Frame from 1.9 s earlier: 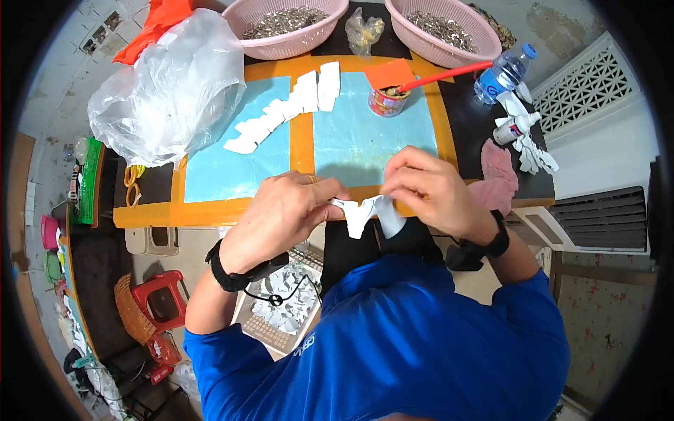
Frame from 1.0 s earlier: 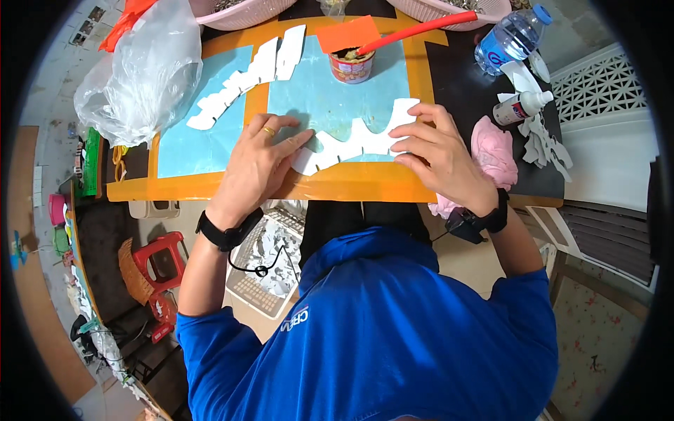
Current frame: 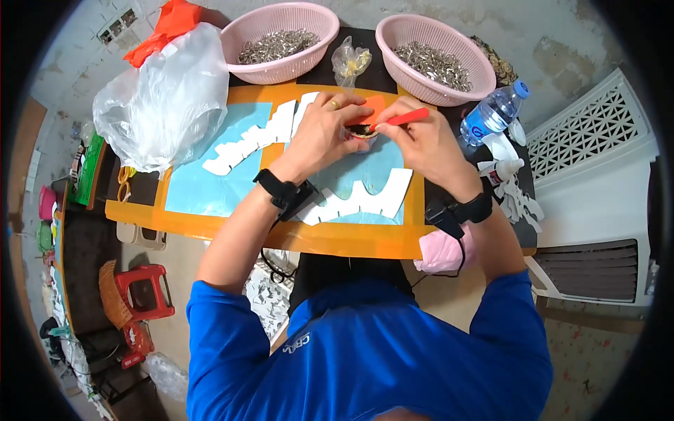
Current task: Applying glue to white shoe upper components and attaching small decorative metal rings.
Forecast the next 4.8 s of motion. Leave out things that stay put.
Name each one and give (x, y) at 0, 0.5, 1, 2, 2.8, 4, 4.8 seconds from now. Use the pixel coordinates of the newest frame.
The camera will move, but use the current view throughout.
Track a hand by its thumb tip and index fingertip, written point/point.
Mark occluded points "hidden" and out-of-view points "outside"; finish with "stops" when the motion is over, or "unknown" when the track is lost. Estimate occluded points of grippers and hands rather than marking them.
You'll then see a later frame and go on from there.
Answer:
red-handled glue brush: (401, 119) (426, 110) (442, 113) (467, 69) (520, 44) (385, 200) (399, 206)
left hand: (363, 146)/(369, 111) (365, 147)/(372, 111) (365, 145)/(370, 109) (352, 135)/(362, 99) (321, 130)/(358, 93) (298, 213)/(303, 204) (297, 213)/(301, 205)
right hand: (384, 125)/(385, 123) (408, 110)/(406, 115) (460, 100)/(448, 105) (508, 84)/(488, 68) (554, 67)/(535, 48) (402, 196)/(393, 194) (406, 211)/(401, 205)

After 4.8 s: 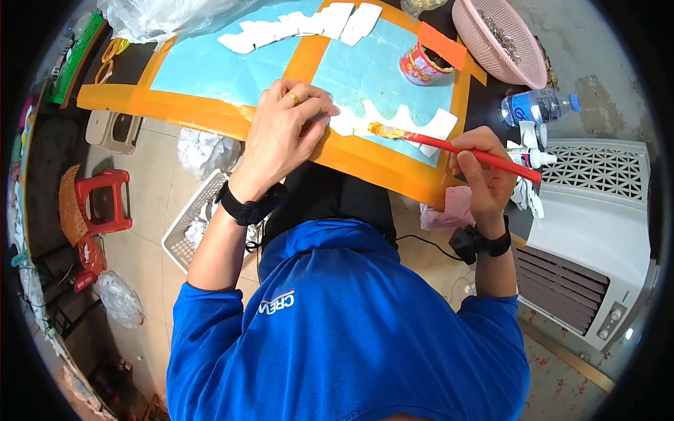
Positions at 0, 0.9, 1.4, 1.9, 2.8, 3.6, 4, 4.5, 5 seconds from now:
red-handled glue brush: (453, 147) (458, 140) (468, 146) (475, 161) (477, 180) (477, 173) (492, 180) (482, 173) (488, 176)
left hand: (323, 119)/(331, 112) (322, 122)/(342, 110) (318, 116)/(362, 111) (349, 111)/(393, 107) (347, 107)/(395, 114) (348, 108)/(388, 114) (345, 104)/(395, 114) stops
right hand: (459, 155)/(456, 146) (479, 133)/(473, 140) (488, 143)/(481, 147) (490, 161)/(485, 163) (487, 188)/(488, 180) (501, 176)/(493, 176) (506, 185)/(503, 182) (502, 176)/(495, 174) (506, 179)/(501, 177)

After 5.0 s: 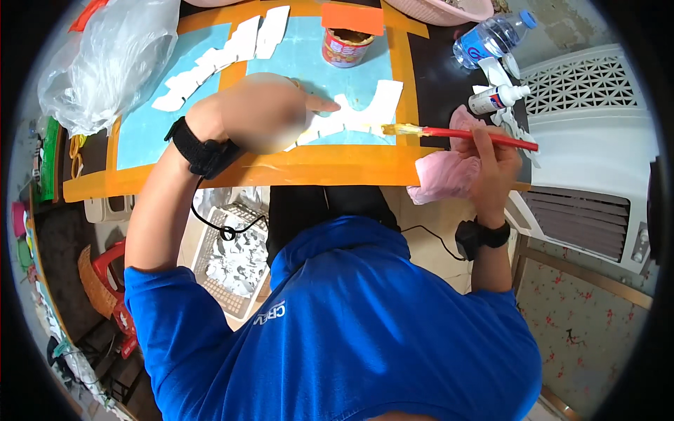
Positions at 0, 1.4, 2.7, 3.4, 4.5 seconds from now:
red-handled glue brush: (458, 134) (426, 177) (343, 193) (365, 184) (380, 182)
right hand: (478, 130)/(472, 129) (425, 185)/(420, 174) (358, 204)/(347, 203) (383, 202)/(368, 192) (392, 211)/(382, 192)

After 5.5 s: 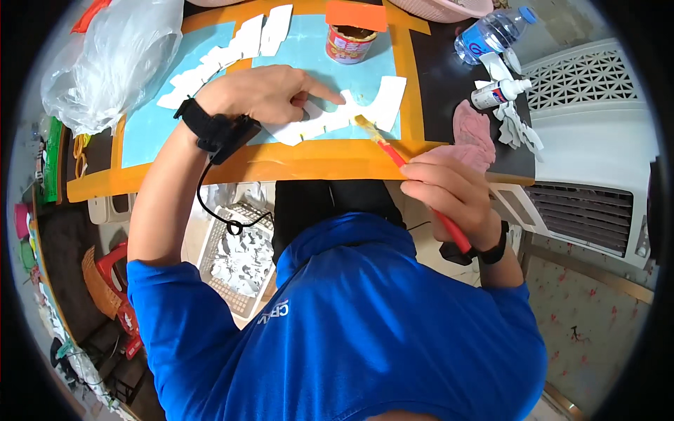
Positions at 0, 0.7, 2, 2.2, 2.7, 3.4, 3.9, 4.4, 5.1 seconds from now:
white notched shoe upper piece: (347, 114) (347, 114) (347, 114) (347, 114) (347, 114) (347, 114) (347, 114) (344, 117) (321, 71)
red-handled glue brush: (411, 176) (432, 188) (464, 123) (481, 107) (447, 18) (419, 22) (397, 5) outside outside
small printed glue can: (349, 43) (349, 43) (349, 43) (349, 43) (349, 43) (349, 43) (332, 22) (329, 15) (329, 15)
orange card lid: (356, 15) (356, 15) (356, 15) (356, 15) (356, 15) (356, 15) outside stops
left hand: (296, 109)/(340, 100) (326, 112)/(351, 99) (325, 112)/(368, 102) (326, 112)/(370, 101) (299, 102)/(312, 83) (271, 123)/(274, 108) (263, 120)/(273, 104) (268, 118)/(281, 92) (217, 52)/(222, 31)
right hand: (422, 199)/(415, 185) (438, 203)/(434, 191) (482, 116)/(475, 112) (527, 108)/(509, 99) (449, 16)/(445, 3) (373, 65)/outside (337, 40)/outside (384, 77)/(378, 65) (299, 55)/(301, 51)

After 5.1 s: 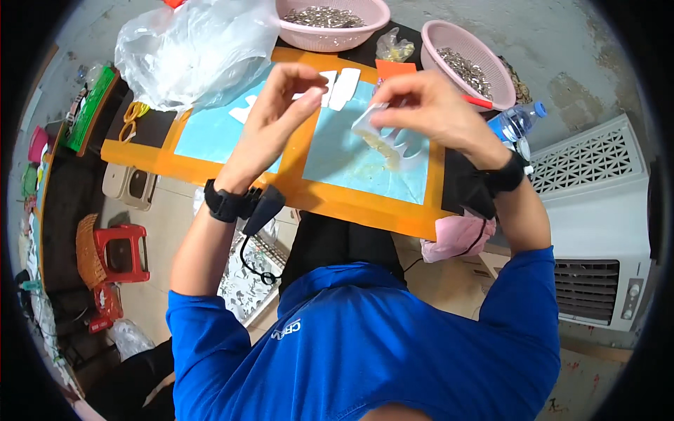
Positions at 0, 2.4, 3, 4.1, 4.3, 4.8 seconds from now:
small metal ring: hidden hidden hidden (397, 113) (365, 139) (367, 115)
small metal ring: hidden hidden hidden (398, 119) (366, 160) hidden
left hand: (317, 96)/(320, 80) (300, 155)/(299, 142) (288, 164)/(289, 154) (391, 134)/(381, 111) (365, 160)/(363, 153) (357, 159)/(361, 152)
right hand: (374, 121)/(373, 117) (445, 78)/(450, 72) (443, 63)/(444, 61) (410, 112)/(408, 96) (382, 144)/(376, 136) (372, 112)/(370, 109)

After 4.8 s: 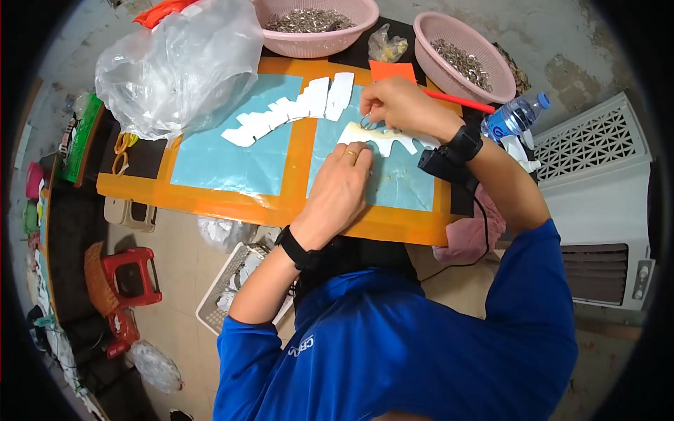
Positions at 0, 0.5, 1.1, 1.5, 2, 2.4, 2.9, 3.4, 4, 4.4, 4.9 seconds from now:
small metal ring: hidden hidden hidden hidden hidden hidden hidden hidden (375, 145) (385, 139) (383, 130)
left hand: (362, 171)/(365, 164) (361, 169)/(366, 158) (361, 167)/(367, 154) (361, 169)/(367, 153) (359, 168)/(365, 151) (358, 166)/(365, 148) (357, 166)/(365, 149) (357, 165)/(364, 148) (373, 145)/(364, 141) (384, 155)/(373, 149) (387, 181)/(389, 156)
right hand: (372, 118)/(371, 115) (369, 123)/(366, 118) (365, 121)/(364, 118) (368, 123)/(363, 121) (365, 123)/(363, 120) (366, 122)/(363, 120) (367, 123)/(363, 121) (364, 124)/(361, 121) (382, 141)/(376, 138) (396, 133)/(391, 128) (385, 121)/(385, 116)

